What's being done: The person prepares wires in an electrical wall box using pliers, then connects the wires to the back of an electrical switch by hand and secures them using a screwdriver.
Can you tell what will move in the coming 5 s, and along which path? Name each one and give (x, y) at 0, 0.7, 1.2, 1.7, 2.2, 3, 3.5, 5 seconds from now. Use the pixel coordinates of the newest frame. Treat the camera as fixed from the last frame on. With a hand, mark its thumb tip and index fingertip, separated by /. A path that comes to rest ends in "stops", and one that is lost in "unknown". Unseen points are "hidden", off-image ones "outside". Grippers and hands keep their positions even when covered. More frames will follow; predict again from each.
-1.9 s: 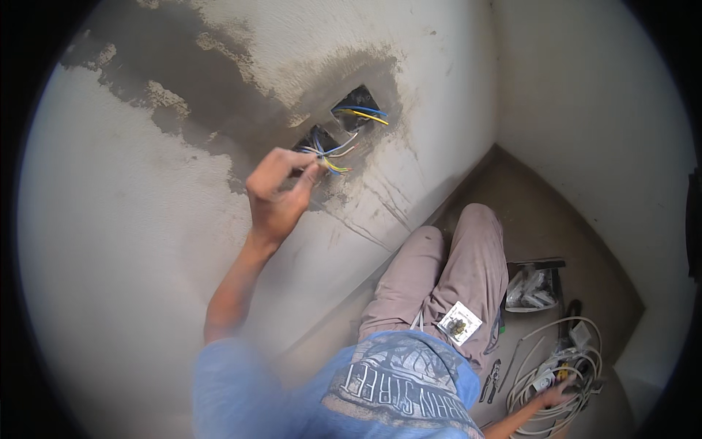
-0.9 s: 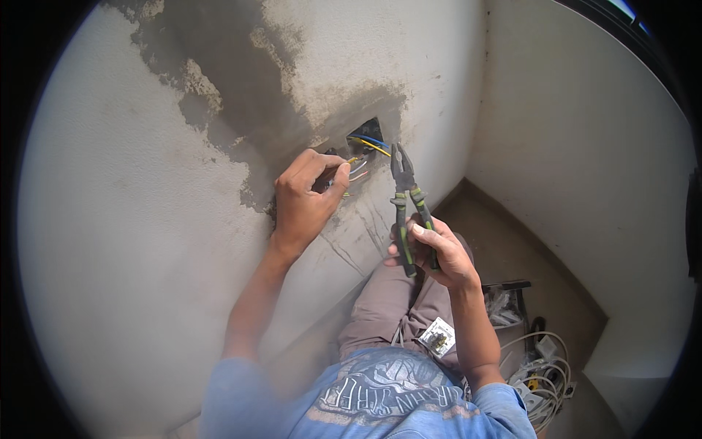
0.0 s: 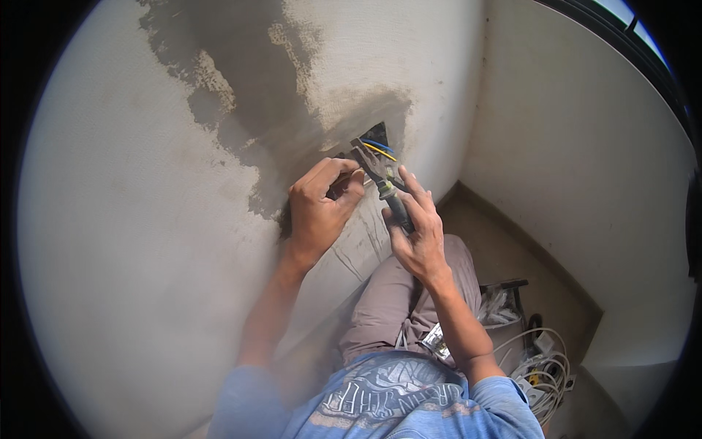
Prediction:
green and black pliers: (385, 187) (372, 183) (364, 181) (358, 182) (424, 194) (391, 177) (401, 167) (378, 198)
bunch of yellow, blue and grey wires: (358, 170) (356, 170) (347, 185) (344, 179) (351, 184) (337, 181) (337, 181) (340, 176)
left hand: (359, 175)/(353, 172) (358, 180)/(352, 172) (378, 193)/(345, 184) (367, 184)/(336, 195) (345, 212)/(333, 196) (353, 200)/(352, 189) (355, 201)/(353, 190) (365, 189)/(364, 183)
right hand: (389, 216)/(390, 190) (386, 209)/(389, 192) (373, 197)/(390, 199) (359, 195)/(369, 202) (398, 208)/(402, 209) (372, 193)/(377, 190) (374, 188)/(380, 189) (376, 217)/(380, 204)

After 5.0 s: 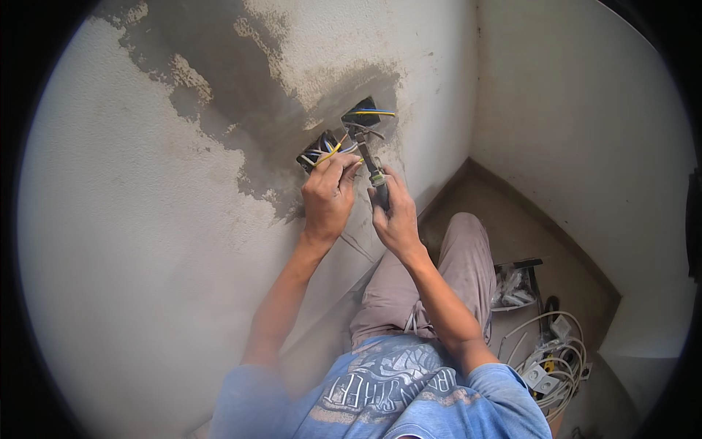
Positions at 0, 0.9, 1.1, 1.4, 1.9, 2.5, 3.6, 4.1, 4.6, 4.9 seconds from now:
green and black pliers: (374, 173) (366, 176) (365, 176) (364, 177) (371, 166) (360, 156) (502, 393) (489, 384) (489, 384) hidden
bunch of yellow, blue and grey wires: (332, 154) (325, 153) (324, 153) (321, 154) (320, 152) (315, 147) (325, 164) (325, 164) (298, 154) (322, 170)
left hand: (356, 165)/(354, 159) (351, 166)/(349, 160) (349, 167)/(346, 161) (353, 168)/(346, 162) (379, 182)/(347, 167) (378, 170)/(346, 164) (349, 212)/(354, 217) (339, 223)/(335, 214) (292, 180)/(306, 164) (300, 195)/(313, 185)
right hand: (373, 194)/(376, 180) (366, 201)/(368, 183) (368, 196)/(372, 180) (369, 189)/(376, 179) (378, 178)/(384, 173) (363, 174)/(370, 176) (502, 389)/(508, 394) (540, 323)/(542, 321) (454, 286)/(461, 278) (444, 333)/(456, 301)

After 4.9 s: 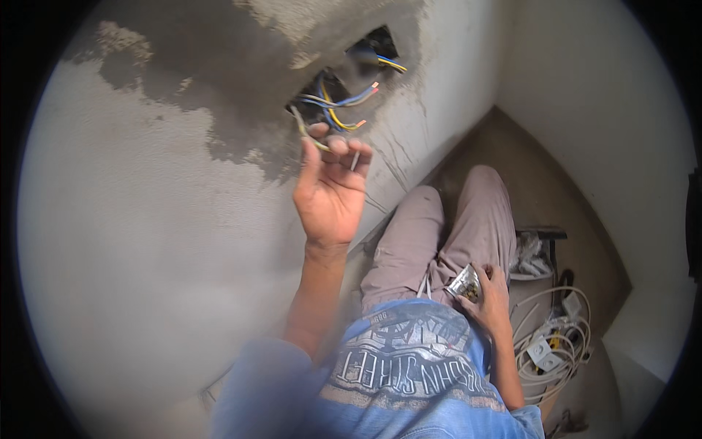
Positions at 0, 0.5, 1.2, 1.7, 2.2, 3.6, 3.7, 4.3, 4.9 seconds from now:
white square electrical switch: (466, 285) (470, 277) (497, 280) stops
bunch of yellow, blue and grey wires: (329, 111) (337, 103) (329, 107) (332, 108) (333, 111) (305, 107) (303, 108) (274, 103) (272, 112)
left hand: (301, 141)/(317, 128) (319, 133)/(332, 130) (320, 161)/(328, 133) (326, 143)/(332, 135) (325, 155)/(345, 162) (320, 131)/(317, 110) (321, 130)/(317, 110) (335, 134)/(327, 124) (331, 141)/(326, 131)
right hand: (461, 298)/(476, 263) (467, 290)/(478, 256) (346, 151)/(342, 137) (393, 160)/(384, 129) (372, 139)/(362, 137) (323, 114)/(326, 106) (320, 115)/(323, 106) (306, 117)/(304, 112) (299, 110)/(300, 108)

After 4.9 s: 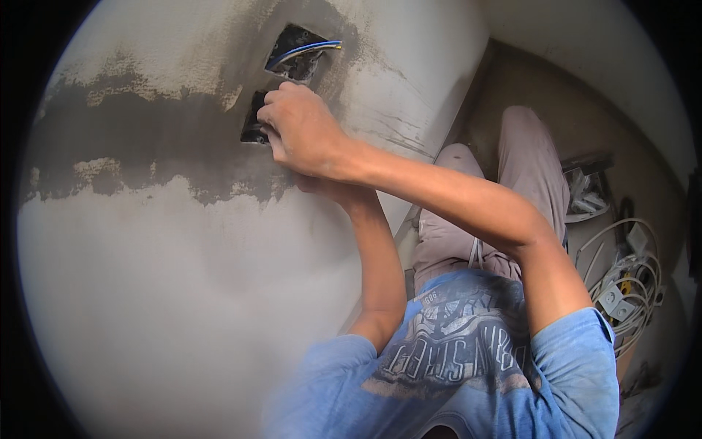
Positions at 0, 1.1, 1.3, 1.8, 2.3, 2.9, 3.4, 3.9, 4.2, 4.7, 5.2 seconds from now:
bunch of yellow, blue and grey wires: (261, 132) (304, 105) (302, 99) (298, 111) (295, 108) (289, 109) (300, 107) (292, 112) (294, 116) (285, 126) (281, 128)
left hand: (315, 141)/(310, 132) (406, 213)/(388, 198) (438, 231)/(433, 216) (442, 231)/(437, 224) (436, 222)/(438, 220) (440, 227)/(437, 221) (440, 231)/(428, 217) (438, 229)/(435, 222) (434, 231)/(431, 223) (437, 218)/(442, 220) (434, 216)/(439, 217)
right hand: (269, 128)/(270, 125) (320, 121)/(314, 112) (320, 120)/(314, 111) (250, 147)/(252, 128) (257, 144)/(250, 128) (252, 152)/(253, 126) (250, 142)/(253, 120) (242, 152)/(258, 114) (247, 161)/(253, 130) (256, 108)/(247, 73) (258, 100)/(247, 71)

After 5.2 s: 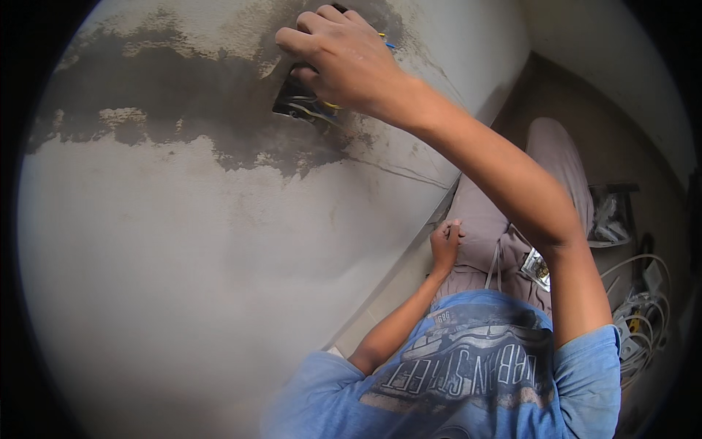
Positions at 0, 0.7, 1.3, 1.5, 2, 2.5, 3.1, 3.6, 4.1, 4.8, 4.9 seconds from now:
bunch of yellow, blue and grey wires: (314, 109) (298, 108) (329, 101) (329, 101) (329, 101) (320, 98) (329, 93) (299, 101) hidden hidden hidden
left hand: (457, 221)/(462, 224) (454, 221)/(460, 226) (459, 235)/(457, 230) (457, 228)/(456, 226) (456, 222)/(460, 227) (450, 247)/(442, 234) (456, 222)/(459, 228) (456, 217)/(463, 222) (375, 120)/(364, 97) (395, 107)/(386, 103) (379, 110)/(378, 103)
right hand: (293, 79)/(285, 50) (317, 105)/(304, 99) (298, 181)/(287, 130) (280, 170)/(282, 122) (290, 155)/(279, 127) (284, 138)/(279, 113) (294, 121)/(291, 95) (329, 108)/(320, 107) (320, 106)/(322, 97) (316, 103)/(318, 98) (315, 99)/(319, 96)

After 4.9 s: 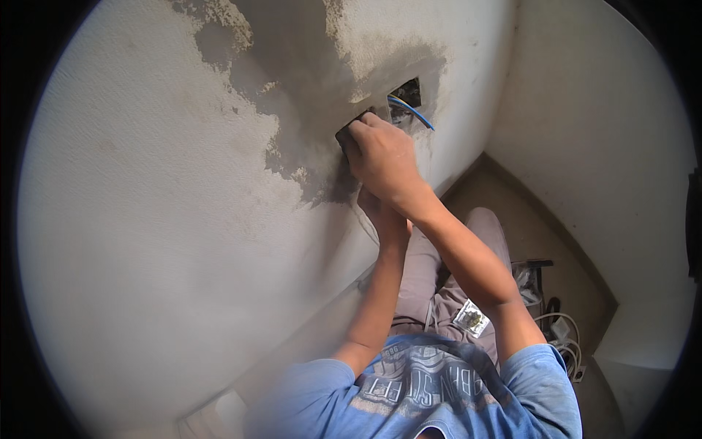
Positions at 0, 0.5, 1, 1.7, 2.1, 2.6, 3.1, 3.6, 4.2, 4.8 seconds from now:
bunch of yellow, blue and grey wires: hidden (351, 143) (357, 143) (366, 145) (357, 152) (351, 160) (360, 150) (354, 152) stops
blue and yellow wire pair: (410, 109) (410, 109) (410, 109) (410, 109) (410, 109) (410, 109) (410, 109) (386, 99) (383, 97) (398, 101)
left hand: (391, 169)/(386, 162) (393, 167)/(388, 159) (379, 173)/(377, 160) (336, 254)/(346, 250) (328, 192)/(352, 179) (328, 190)/(353, 177) (342, 198)/(359, 177) (359, 173)/(366, 158) (357, 171)/(386, 151) (341, 166)/(373, 146)
right hand: (347, 137)/(351, 136) (351, 132)/(353, 127) (351, 133)/(354, 129) (409, 163)/(406, 152) (373, 198)/(363, 175) (383, 154)/(357, 135) (414, 133)/(393, 132) (396, 107)/(400, 105) (394, 102)/(398, 102) (405, 119)/(413, 125)

